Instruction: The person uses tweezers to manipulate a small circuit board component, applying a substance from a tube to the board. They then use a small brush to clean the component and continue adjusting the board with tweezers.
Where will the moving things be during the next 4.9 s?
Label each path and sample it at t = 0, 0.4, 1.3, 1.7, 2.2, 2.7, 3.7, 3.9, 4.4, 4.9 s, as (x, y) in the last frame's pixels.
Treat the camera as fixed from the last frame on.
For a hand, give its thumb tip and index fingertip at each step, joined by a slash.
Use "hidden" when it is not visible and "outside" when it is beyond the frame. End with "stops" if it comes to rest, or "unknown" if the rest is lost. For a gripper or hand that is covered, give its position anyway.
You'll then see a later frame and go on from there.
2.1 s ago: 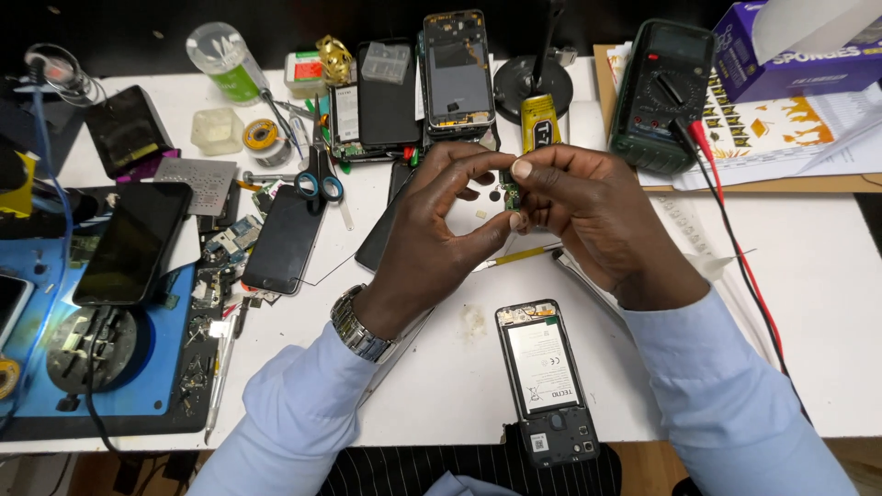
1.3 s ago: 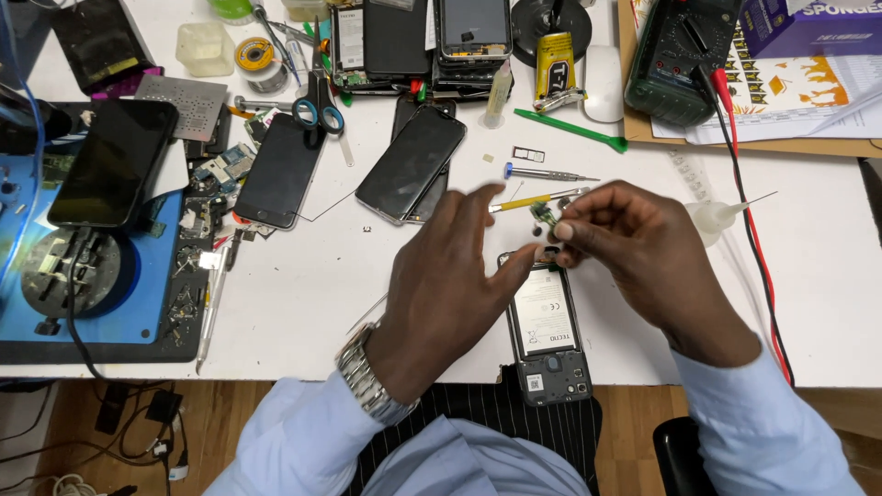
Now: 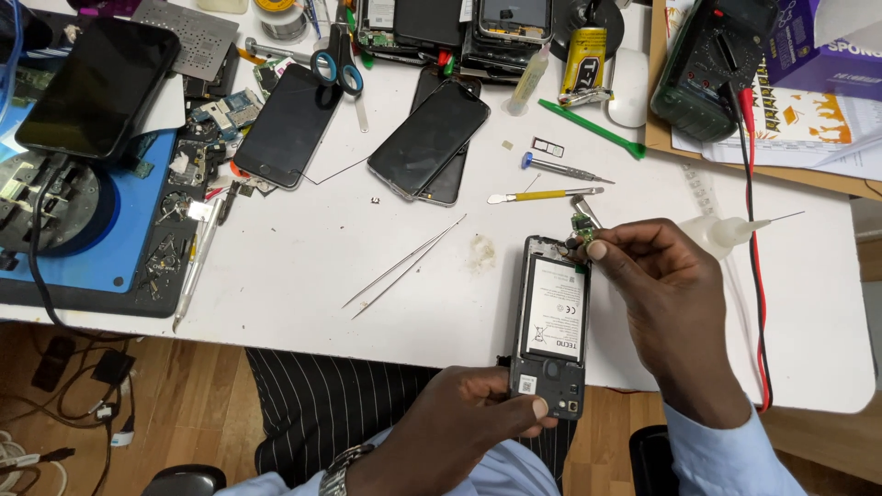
small green circuit board: (582, 230) (593, 235) (419, 292) (346, 223) outside (499, 92) (499, 97) (497, 97) (485, 98) (503, 120)
opened Tecno phone with white battery: (551, 327) (518, 316) (424, 352) (368, 296) (446, 82) (487, 167) (481, 167) (480, 167) (477, 167) (480, 182)
long metal tweezers: (405, 267) (405, 267) (405, 267) (424, 257) (470, 182) (660, 24) (647, 53) (650, 55) (642, 55) (542, 66)
left hand: (549, 402)/(567, 396) (495, 376)/(497, 305) (415, 301)/(418, 281) (340, 253)/(342, 172) outside (489, 92)/(504, 50) (486, 92)/(492, 39) (483, 90)/(491, 40) (468, 91)/(487, 42) (487, 109)/(509, 57)
right hand: (592, 249)/(602, 238) (603, 258)/(618, 242) (463, 256)/(469, 251) (452, 256)/(446, 243) (468, 206)/(478, 204) (613, 81)/(624, 69) (589, 94)/(592, 96) (588, 97)/(588, 102) (579, 109)/(586, 103) (532, 127)/(509, 128)

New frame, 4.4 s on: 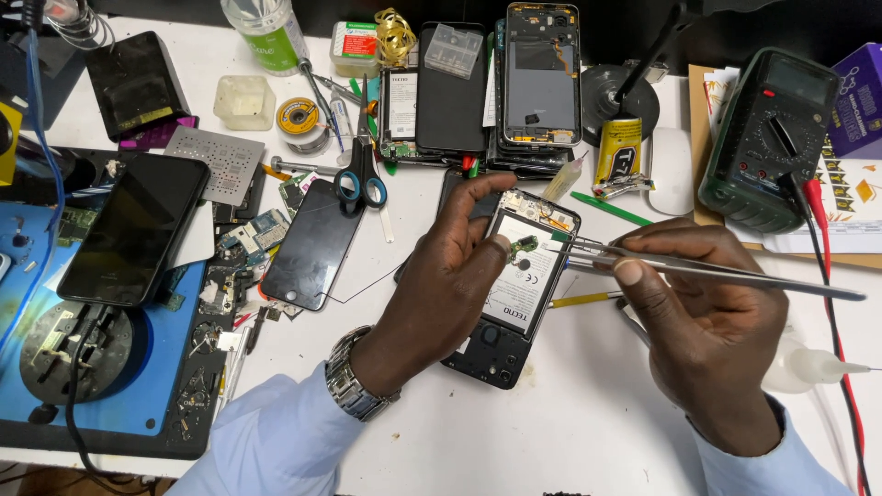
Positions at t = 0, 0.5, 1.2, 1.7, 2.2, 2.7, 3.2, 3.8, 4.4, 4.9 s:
small green circuit board: (521, 247) (542, 272) (583, 242) (556, 266) (534, 235) (535, 236) (550, 254) (548, 259) stops
opened Tecno phone with white battery: (513, 289) (517, 307) (514, 322) (520, 335) (512, 316) (511, 317) (510, 324) (510, 327) (514, 326) (521, 331)
long metal tweezers: (717, 270) (591, 272) (649, 262) (635, 266) (711, 255) (699, 263) (645, 251) (626, 249) stops
left hand: (502, 244)/(519, 184) (524, 262)/(544, 201) (531, 244)/(534, 235) (539, 266)/(554, 245) (513, 238)/(537, 214) (512, 237)/(527, 214) (522, 238)/(530, 233) (522, 249)/(535, 237) (536, 254)/(542, 245) (539, 266)/(557, 256)
right hand: (629, 262)/(636, 250) (575, 276)/(550, 287) (600, 263)/(637, 231) (597, 260)/(619, 228) (675, 245)/(656, 249) (656, 261)/(637, 252) (597, 263)/(603, 244) (568, 275)/(579, 243) (570, 278)/(583, 243) (568, 277)/(585, 247)

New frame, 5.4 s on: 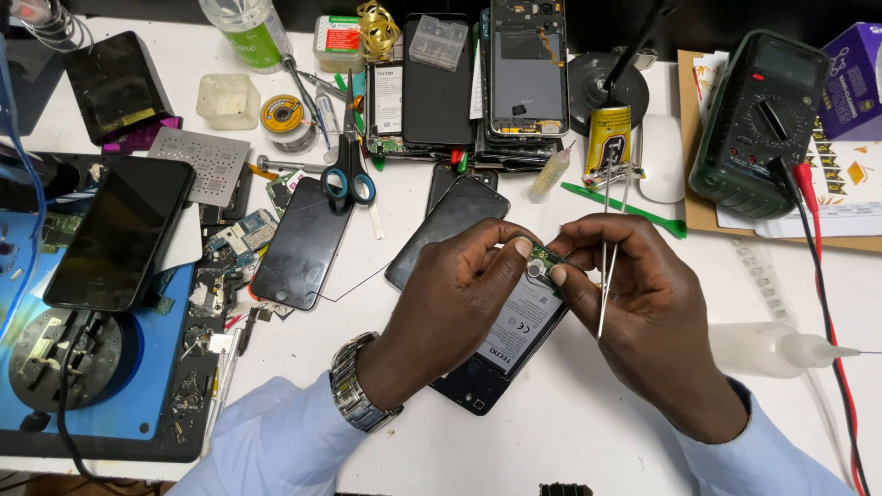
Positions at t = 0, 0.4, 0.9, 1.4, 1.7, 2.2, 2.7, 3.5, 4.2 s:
small green circuit board: (542, 259) (544, 263) (546, 261) (552, 274) (556, 278) (572, 292) (589, 309) (572, 312) (557, 272)
opened Tecno phone with white battery: (506, 327) (507, 325) (523, 322) (532, 337) (541, 332) (574, 327) (603, 338) (583, 343) (536, 356)
long metal tweezers: (612, 237) (609, 231) (626, 237) (637, 238) (652, 248) (685, 258) (708, 275) (687, 282) (741, 249)
left hand: (525, 246)/(539, 264) (533, 253)/(536, 269) (525, 284)/(562, 261) (545, 293)/(573, 268) (557, 291)/(577, 268) (576, 301)/(595, 283) (603, 321)/(619, 294) (577, 318)/(598, 312) (537, 261)/(553, 226)
right hand: (557, 275)/(570, 234) (556, 271)/(568, 236) (564, 276)/(589, 230) (567, 280)/(597, 240) (575, 288)/(613, 246) (590, 308)/(642, 271) (597, 324)/(656, 288) (582, 331)/(639, 293) (701, 268)/(716, 198)

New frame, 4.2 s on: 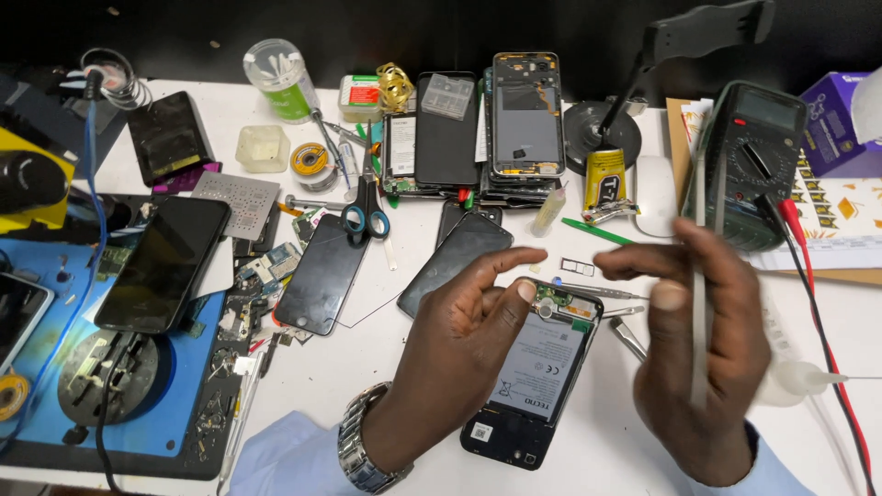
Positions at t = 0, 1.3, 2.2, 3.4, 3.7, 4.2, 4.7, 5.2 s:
small green circuit board: (551, 298) (529, 293) (531, 292) (518, 281) (520, 284) (439, 211) (422, 224) (448, 241)
opened Tecno phone with white battery: (533, 375) (528, 380) (531, 385) (541, 338) (538, 350) (477, 287) (459, 302) (472, 317)
long metal tweezers: (706, 276) (619, 294) (639, 303) (688, 298) (682, 327) (571, 275) (564, 340) (564, 340)
yellow glue tube: (605, 185) (605, 185) (605, 185) (605, 185) (605, 185) (605, 185) (608, 165) (644, 221)
left hand: (532, 287)/(548, 257) (504, 308)/(546, 282) (519, 300)/(548, 279) (522, 290)/(546, 265) (538, 300)/(551, 271) (431, 230)/(444, 191) (412, 238)/(430, 201) (445, 250)/(468, 222)
right hand: (670, 291)/(683, 232) (589, 296)/(611, 254) (607, 287)/(615, 245) (664, 274)/(668, 296) (638, 303)/(651, 315) (590, 287)/(567, 268) (606, 214)/(594, 200) (686, 247)/(685, 181)

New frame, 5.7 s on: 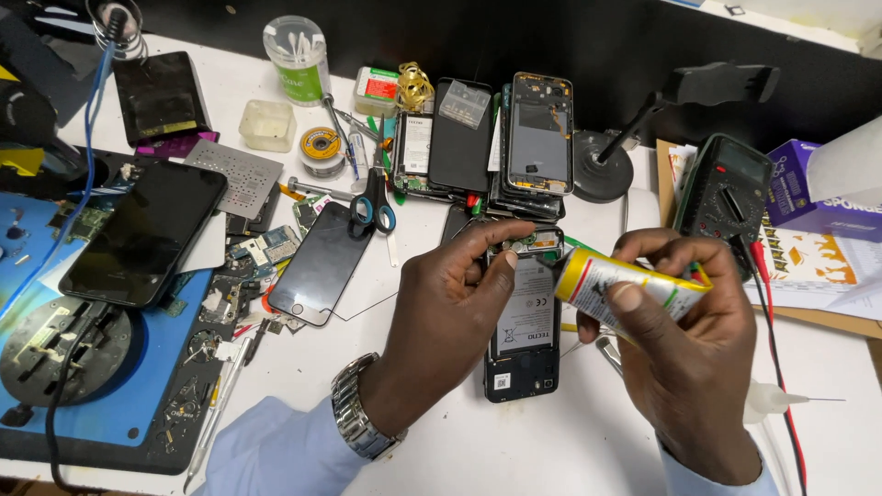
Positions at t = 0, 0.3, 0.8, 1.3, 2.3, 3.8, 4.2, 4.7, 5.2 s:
small green circuit board: (517, 248) (519, 247) (517, 257) (521, 255) (458, 211) (536, 263) (538, 263) (542, 270) (517, 263)
opened Tecno phone with white battery: (524, 316) (523, 310) (517, 315) (522, 314) (487, 286) (544, 341) (546, 341) (547, 342) (518, 341)
long metal tweezers: (576, 344) (576, 344) (576, 344) (576, 344) (574, 352) (700, 288) (722, 301) (713, 282) (705, 309)
yellow glue tube: (627, 291) (607, 287) (587, 294) (596, 294) (616, 227) stops
left hand: (516, 258)/(534, 228) (513, 259)/(531, 229) (513, 267)/(529, 232) (518, 268)/(533, 234) (462, 214)/(474, 187) (517, 272)/(550, 251) (538, 270)/(551, 251) (550, 285)/(557, 260) (524, 267)/(532, 252)
right hand: (621, 295)/(667, 271) (581, 293)/(633, 278) (566, 298)/(607, 292) (572, 298)/(613, 287) (595, 336)/(561, 332) (662, 290)/(661, 283) (715, 304)/(706, 294) (679, 289)/(691, 264) (716, 310)/(689, 303)

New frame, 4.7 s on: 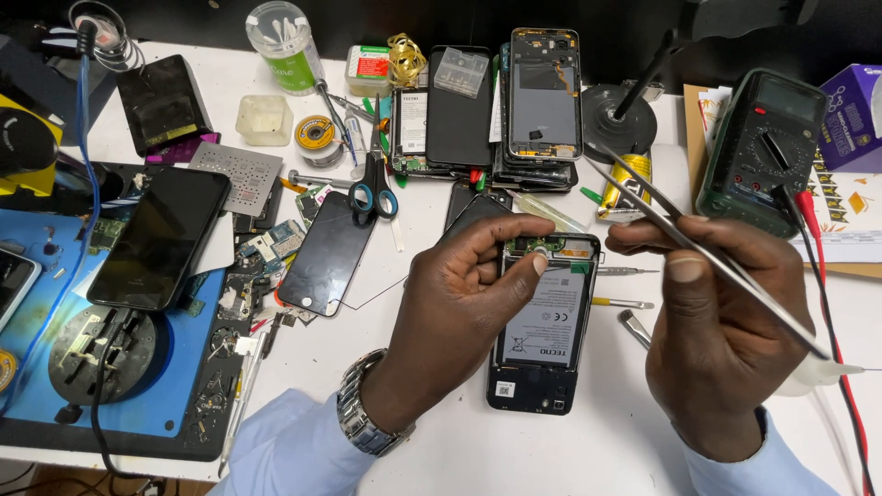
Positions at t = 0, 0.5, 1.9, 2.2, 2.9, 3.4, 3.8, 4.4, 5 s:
small green circuit board: (535, 247) (508, 241) (495, 240) (499, 243) (499, 248) (501, 256) (495, 259) stops
opened Tecno phone with white battery: (543, 324) (513, 324) (537, 309) (538, 307) (545, 307) (543, 306) (530, 307) stops
long metal tweezers: (710, 252) (707, 281) (658, 324) (664, 329) (664, 328) (659, 345) (642, 366) (646, 376) (646, 377)
left hand: (543, 262)/(551, 235) (514, 245)/(524, 228) (506, 241)/(511, 228) (504, 246)/(512, 215) (511, 245)/(543, 208) (513, 272)/(553, 220) (513, 266)/(552, 231) stops
right hand: (683, 258)/(699, 228) (729, 280)/(701, 272) (580, 292)/(599, 288) (580, 291)/(603, 292) (581, 294)/(605, 287) (580, 298)/(600, 294) (564, 315)/(582, 305) (566, 327)/(585, 307) (568, 327)/(585, 312)

